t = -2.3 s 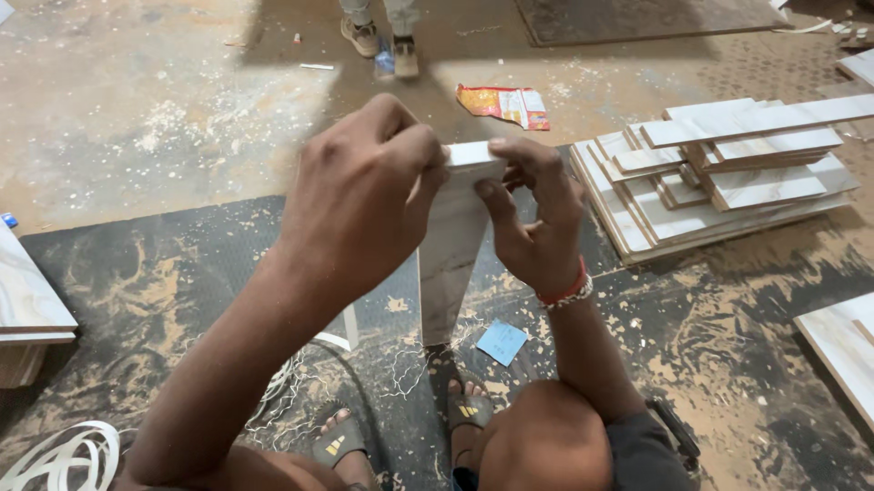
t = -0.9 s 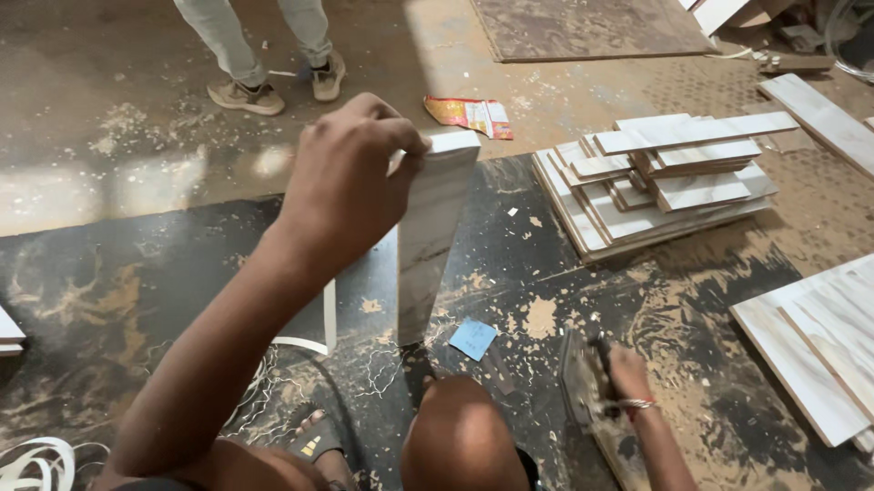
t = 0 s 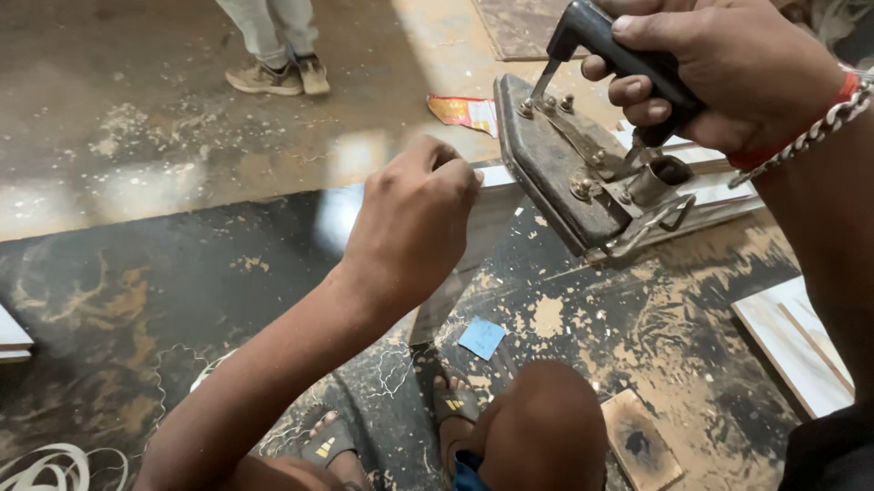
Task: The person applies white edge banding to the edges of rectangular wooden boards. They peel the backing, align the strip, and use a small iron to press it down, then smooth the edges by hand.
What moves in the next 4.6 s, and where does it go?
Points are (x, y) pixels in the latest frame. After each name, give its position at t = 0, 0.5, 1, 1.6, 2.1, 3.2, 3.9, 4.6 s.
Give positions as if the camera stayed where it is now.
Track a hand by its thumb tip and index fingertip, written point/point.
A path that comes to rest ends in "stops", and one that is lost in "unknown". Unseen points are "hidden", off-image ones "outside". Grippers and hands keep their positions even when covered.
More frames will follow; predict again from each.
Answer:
long white marble-patterned board: (471, 245) (469, 255) (456, 262) (447, 257) (443, 254) (451, 265) (469, 246) (457, 226)
small metal iron with black handle: (580, 157) (569, 157) (549, 161) (534, 149) (500, 160) (515, 159) (655, 211) (632, 442)
white edge banding strip: hidden hidden hidden hidden (357, 322) (360, 376) stops
left hand: (462, 188)/(467, 190) (479, 181)/(466, 179) (472, 199)/(462, 192) (469, 184)/(463, 175) (439, 175)/(421, 148) (468, 223)/(461, 203) (470, 222)/(458, 197) (457, 217)/(432, 185)
right hand: (625, 22)/(602, 36) (599, 12)/(587, 66) (575, 33)/(579, 78) (566, 79)/(560, 75) (514, 34)/outside (506, 34)/(520, 62) (735, 155)/(699, 146) (630, 386)/(643, 412)

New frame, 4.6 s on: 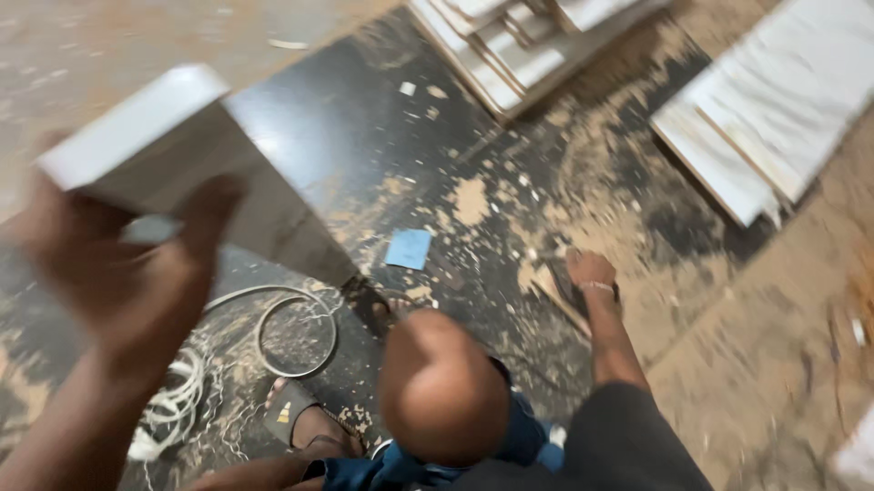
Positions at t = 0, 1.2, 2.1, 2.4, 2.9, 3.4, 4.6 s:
long white marble-patterned board: (246, 191) (281, 194) (259, 254) (241, 225) (256, 213) (262, 222) (309, 244)
small metal iron with black handle: (576, 289) hidden hidden hidden hidden hidden (524, 356)
left hand: (236, 180)/(172, 143) (325, 182)/(276, 130) (277, 148)/(223, 129) (227, 114)/(153, 77) (213, 130)/(150, 102) (223, 135)/(174, 101) (324, 109)/(282, 71)
right hand: (564, 242)/(581, 259) (302, 158)/(234, 118) (253, 125)/(77, 26) (259, 115)/outside (357, 22)/outside unknown

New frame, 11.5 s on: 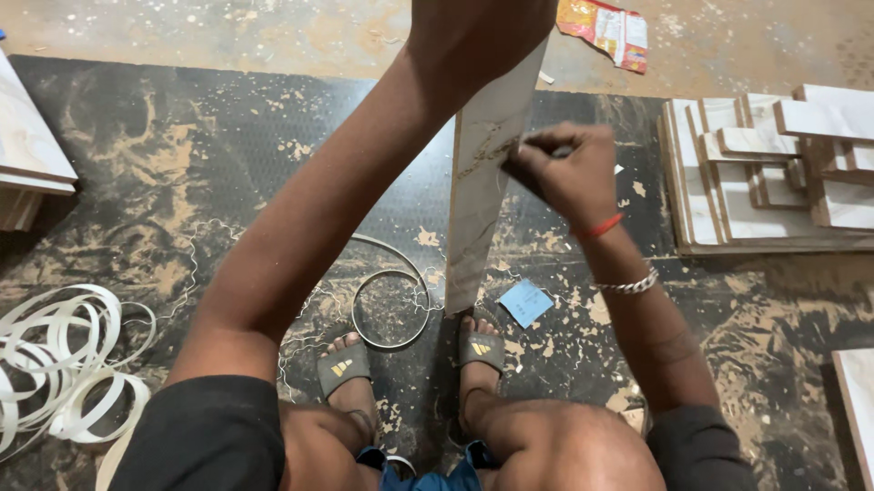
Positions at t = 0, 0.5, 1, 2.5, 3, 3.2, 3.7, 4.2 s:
long white marble-patterned board: hidden hidden (519, 200) (565, 172) (574, 175) (577, 178) (567, 190) (557, 191)
flat dark metal scraper blade: (526, 170) (585, 147) (705, 99) hidden hidden hidden (696, 27) (673, 28)

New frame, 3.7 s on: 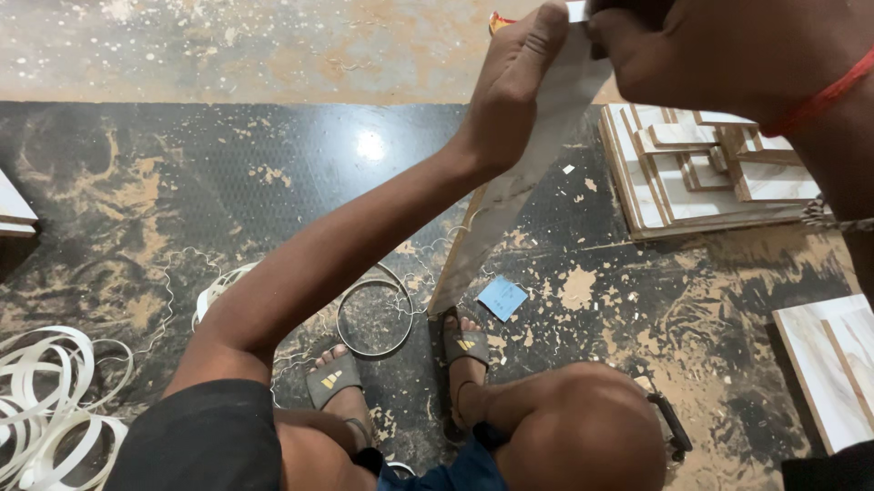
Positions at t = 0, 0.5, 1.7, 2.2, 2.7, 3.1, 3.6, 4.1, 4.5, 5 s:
long white marble-patterned board: (526, 170) (518, 174) (607, 150) (535, 142) (536, 140) (552, 158) (560, 164) (573, 173) (582, 182) (570, 188)
flat dark metal scraper blade: (608, 27) (589, 27) (590, 197) (525, 228) (566, 224) (672, 122) (676, 114) (731, 79) (744, 57) (708, 51)
left hand: (549, 13)/(565, 65) (538, 10)/(581, 55) (343, 181)/(326, 121) (506, 68)/(578, 63) (548, 15)/(616, 65) (568, 21)/(623, 50) (571, 32)/(638, 80) (607, 48)/(653, 102) (646, 57)/(678, 114) (652, 55)/(687, 103)
right hand: (597, 26)/(611, 23) (594, 17)/(618, 32) (643, 164)/(616, 179) (526, 188)/(516, 195) (588, 191)/(578, 171) (691, 72)/(699, 64) (699, 50)/(687, 45) (709, 66)/(719, 43) (715, 75)/(721, 62) (678, 67)/(681, 74)

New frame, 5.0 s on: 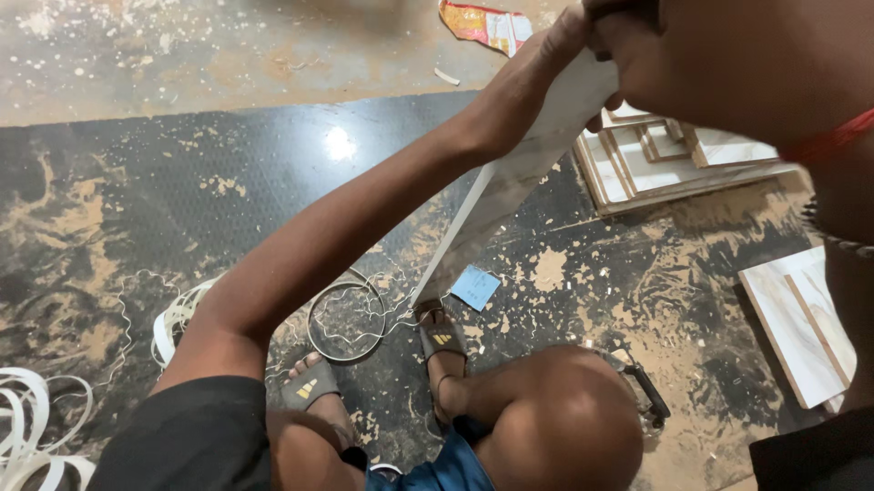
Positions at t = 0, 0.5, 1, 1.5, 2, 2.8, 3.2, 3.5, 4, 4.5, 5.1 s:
long white marble-patterned board: (512, 170) (518, 142) (499, 138) (496, 138) (506, 134) (514, 154) (492, 148) (497, 154) (496, 143) (466, 129) (487, 128)
flat dark metal scraper blade: (628, 16) (666, 190) (547, 198) (486, 177) (513, 148) (550, 129) (521, 112) (534, 94) (570, 186) hidden hidden
left hand: (571, 24)/(619, 73) outside/(602, 40) outside/(587, 28) (531, 13)/(564, 63) (539, 13)/(596, 38) (562, 31)/(616, 56) (568, 26)/(592, 15) (569, 33)/(595, 24) outside outside (443, 120)/(463, 146)
right hand: (601, 35)/(606, 43) (709, 129)/(702, 115) (556, 200)/(554, 164) (474, 195)/(502, 153) (497, 176)/(532, 124) (537, 149)/(579, 93) (510, 126)/(554, 75) (523, 110)/(565, 57) (596, 174)/(588, 145) (472, 315)/(490, 287) (466, 304)/(475, 281)

